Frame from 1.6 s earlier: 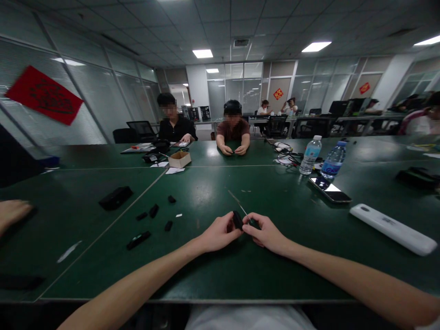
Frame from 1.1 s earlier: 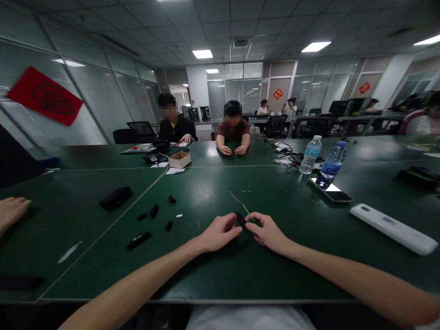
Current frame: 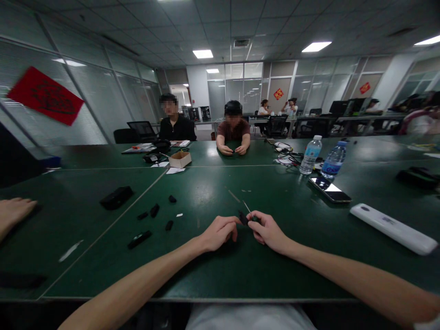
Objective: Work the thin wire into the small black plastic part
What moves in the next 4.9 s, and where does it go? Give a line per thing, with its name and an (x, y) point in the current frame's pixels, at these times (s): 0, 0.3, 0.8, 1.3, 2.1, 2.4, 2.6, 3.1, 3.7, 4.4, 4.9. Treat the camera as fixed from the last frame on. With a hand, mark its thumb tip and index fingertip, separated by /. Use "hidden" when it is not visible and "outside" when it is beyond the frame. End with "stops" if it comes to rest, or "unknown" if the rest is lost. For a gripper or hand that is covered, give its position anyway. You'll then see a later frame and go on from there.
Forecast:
small black plastic part: (242, 218) (241, 224) (236, 232) (233, 236) (235, 233) (235, 231) (233, 226) (223, 212) (227, 208) (226, 209) (227, 213)
thin wire-like screwdriver with black handle: (252, 214) (252, 217) (249, 229) (249, 234) (250, 232) (252, 227) (252, 220) (251, 216) (250, 219) stops
left hand: (236, 223)/(245, 228) (241, 228)/(241, 234) (245, 241)/(245, 238) (243, 246)/(244, 242) (244, 245)/(248, 232) (244, 241)/(248, 225) (242, 235)/(244, 224) (234, 216)/(231, 210) (232, 211)/(232, 206) (233, 216)/(235, 208) (234, 221)/(237, 211)
right hand: (248, 222)/(247, 222) (247, 225)/(246, 224) (247, 239)/(241, 231) (244, 241)/(237, 231) (246, 239)/(239, 229) (248, 235)/(244, 222) (251, 228)/(248, 220) (252, 223)/(246, 217) (251, 227)/(246, 220) (252, 226)/(244, 219) (252, 227)/(246, 226)

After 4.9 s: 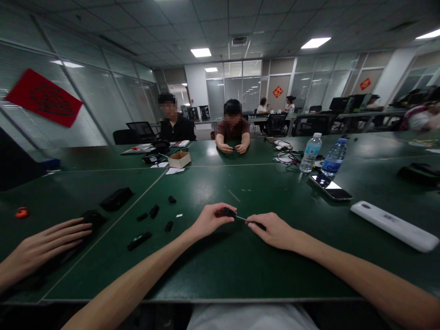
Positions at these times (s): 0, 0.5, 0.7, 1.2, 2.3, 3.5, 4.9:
thin wire-like screwdriver with black handle: (251, 222) (253, 227) (253, 228) (250, 227) (248, 224) (252, 223) (272, 193)
left hand: (234, 221)/(236, 210) (236, 226)/(239, 218) (237, 228)/(239, 222) (234, 223)/(236, 216) (234, 214)/(235, 208) (234, 215)/(237, 212) (228, 208)/(228, 206)
right hand: (252, 227)/(246, 226) (252, 230)/(247, 231) (252, 232)/(249, 236) (248, 230)/(246, 237) (246, 222)/(246, 229) (252, 224)/(252, 233) (271, 191)/(269, 197)

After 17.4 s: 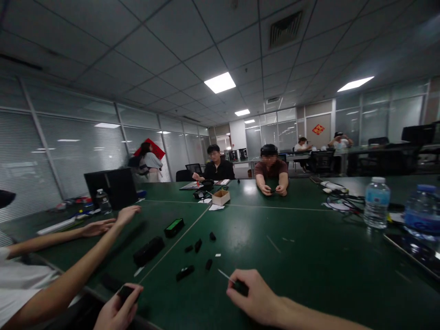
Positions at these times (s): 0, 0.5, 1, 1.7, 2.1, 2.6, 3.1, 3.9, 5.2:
small black plastic part: (126, 293) (249, 245) (271, 251) (277, 237) (277, 238) (278, 241) (279, 242) (278, 241) (277, 238)
thin wire-like screwdriver with black handle: (235, 283) (299, 257) (298, 255) (300, 242) stops
left hand: (145, 288)/(143, 288) (258, 252)/(258, 249) (282, 258)/(281, 256) (286, 241)/(284, 238) (285, 243)/(284, 239) (286, 245)/(286, 240) (286, 245)/(287, 242) (286, 245)/(285, 241) (284, 242)/(284, 238)
right hand: (231, 291)/(229, 293) (303, 266)/(293, 257) (301, 258)/(291, 250) (300, 242)/(301, 246) (299, 244)/(299, 247) stops

